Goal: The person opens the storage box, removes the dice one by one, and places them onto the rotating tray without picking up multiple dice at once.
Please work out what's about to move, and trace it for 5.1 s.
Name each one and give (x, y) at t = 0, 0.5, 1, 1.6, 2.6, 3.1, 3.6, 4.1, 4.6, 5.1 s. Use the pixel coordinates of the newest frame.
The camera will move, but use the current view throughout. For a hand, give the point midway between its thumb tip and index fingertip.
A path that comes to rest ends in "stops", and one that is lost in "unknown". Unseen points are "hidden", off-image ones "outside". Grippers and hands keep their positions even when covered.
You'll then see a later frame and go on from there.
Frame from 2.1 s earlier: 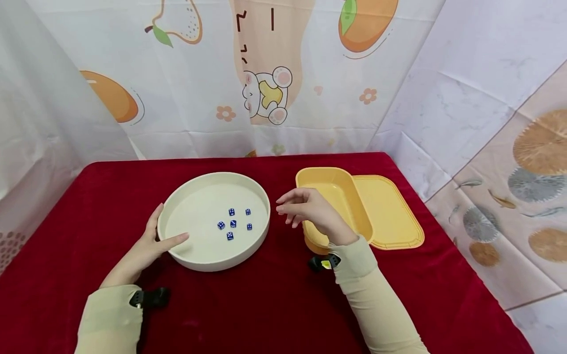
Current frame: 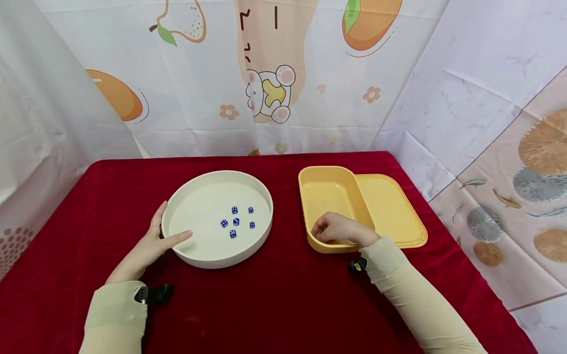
blue die with white pips: hidden hidden hidden hidden hidden (309, 212) (296, 210) (277, 212) (254, 219) (234, 226)
right hand: (315, 240) (316, 243) (316, 242) (315, 242) (310, 226) (307, 213) (295, 207) (274, 208) (250, 216) (229, 224)

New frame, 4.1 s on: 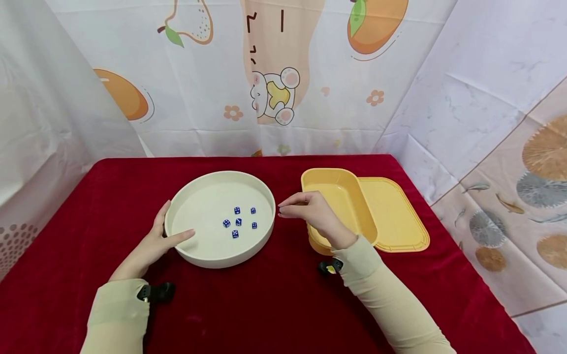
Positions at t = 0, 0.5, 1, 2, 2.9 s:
blue die with white pips: (280, 212) (257, 219) (237, 226) (220, 236) (223, 240)
right hand: (277, 209) (253, 217) (232, 224) (214, 235) (213, 233)

